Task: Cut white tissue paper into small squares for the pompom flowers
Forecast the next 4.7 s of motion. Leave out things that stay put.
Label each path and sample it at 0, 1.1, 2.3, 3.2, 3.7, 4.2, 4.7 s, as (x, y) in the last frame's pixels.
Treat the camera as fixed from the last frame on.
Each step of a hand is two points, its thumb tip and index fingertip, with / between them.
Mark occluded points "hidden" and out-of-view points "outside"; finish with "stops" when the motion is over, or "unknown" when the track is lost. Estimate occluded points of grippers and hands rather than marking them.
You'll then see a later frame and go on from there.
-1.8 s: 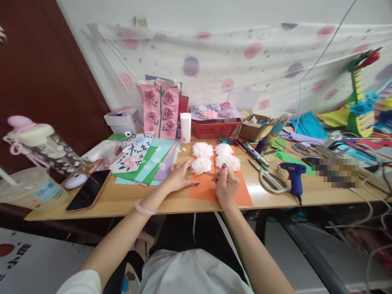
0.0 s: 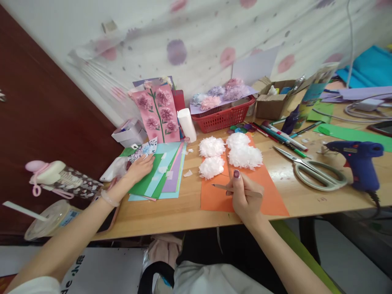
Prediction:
metal tweezers: (238, 190) (236, 190) (230, 177) (232, 177) (225, 177) (236, 179) (228, 180)
white card with flowers and dark leaves: (141, 155) (133, 161) (141, 166) stops
small white tissue square: hidden (150, 159) (207, 189) (208, 174) hidden hidden hidden
left hand: (155, 167)/(157, 164) (156, 157)/(154, 154) (203, 188)/(204, 192) (204, 174)/(205, 174) (207, 190)/(196, 160) (209, 189)/(199, 161) (209, 188)/(201, 162)
right hand: (236, 174)/(229, 193) (234, 173)/(229, 192) (222, 163)/(225, 180) (229, 162)/(226, 176) (216, 167)/(224, 180) (235, 164)/(228, 178) (233, 164)/(228, 180)

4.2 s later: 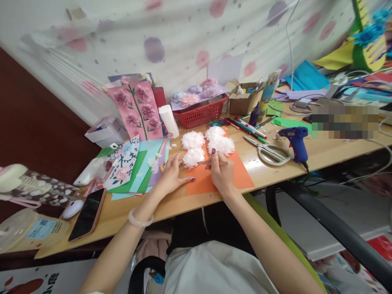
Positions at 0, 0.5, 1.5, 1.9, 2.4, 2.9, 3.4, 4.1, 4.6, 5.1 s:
metal tweezers: (214, 163) (209, 166) (218, 165) (211, 164) (209, 165) (200, 176) (204, 175) (211, 165) (215, 164) (211, 164)
left hand: (193, 177)/(183, 153) (193, 177)/(185, 154) (190, 164)/(192, 163) (188, 160)/(190, 162) (195, 176)/(189, 153) (195, 176)/(189, 152) (196, 178)/(189, 152) (186, 159)/(189, 160) (186, 163)/(188, 158) (189, 162)/(190, 166)
right hand: (213, 151)/(209, 164) (212, 151)/(209, 166) (218, 151)/(213, 168) (205, 154)/(206, 168) (202, 158)/(205, 172) (192, 172)/(196, 180) (204, 176)/(195, 173) (208, 162)/(204, 164) (212, 161)/(206, 163) (208, 161)/(202, 162)

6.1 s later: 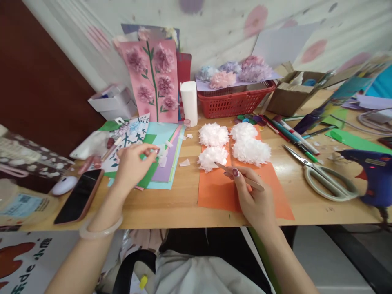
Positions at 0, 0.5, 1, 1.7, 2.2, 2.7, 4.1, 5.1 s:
metal tweezers: (239, 176) (244, 178) (237, 179) (244, 183) (230, 179) (218, 181) (226, 178) (247, 184)
small white tissue square: hidden hidden (151, 139) (207, 163) (206, 167) hidden hidden hidden
left hand: (154, 150)/(157, 149) (150, 145)/(150, 150) (151, 140)/(151, 141) (205, 162)/(205, 166) (207, 171)/(201, 159) (210, 179)/(205, 147) stops
right hand: (235, 172)/(226, 171) (239, 172)/(228, 172) (233, 175)/(223, 175) (242, 176)/(229, 182) (227, 176)/(217, 174) (215, 176)/(207, 173) (224, 173)/(215, 169) (250, 175)/(230, 176)

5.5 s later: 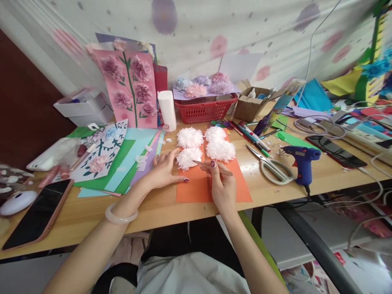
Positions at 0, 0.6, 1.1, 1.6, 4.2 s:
metal tweezers: (213, 167) (226, 169) (232, 171) (232, 169) hidden
left hand: (189, 179)/(183, 150) (188, 177)/(184, 149) (168, 147)/(167, 136) (134, 182)/(133, 170) unknown
right hand: (213, 161)/(200, 163) (234, 162)/(217, 165) (236, 167)/(225, 168) (231, 166)/(225, 165) (238, 167)/(237, 163)

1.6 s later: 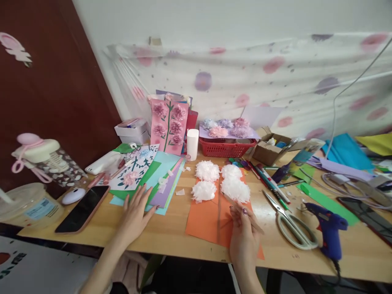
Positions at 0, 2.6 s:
right hand: (242, 210)/(237, 208) (250, 213)/(251, 208)

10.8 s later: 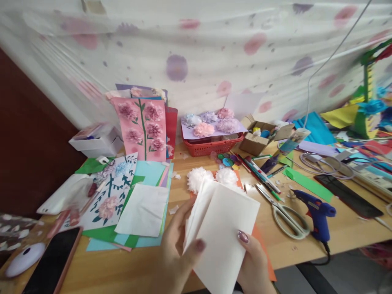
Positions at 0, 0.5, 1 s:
folded stack of white tissues: (223, 233) (236, 237) (247, 240)
left hand: (201, 224)/(199, 205) (150, 204)/(153, 212) unknown

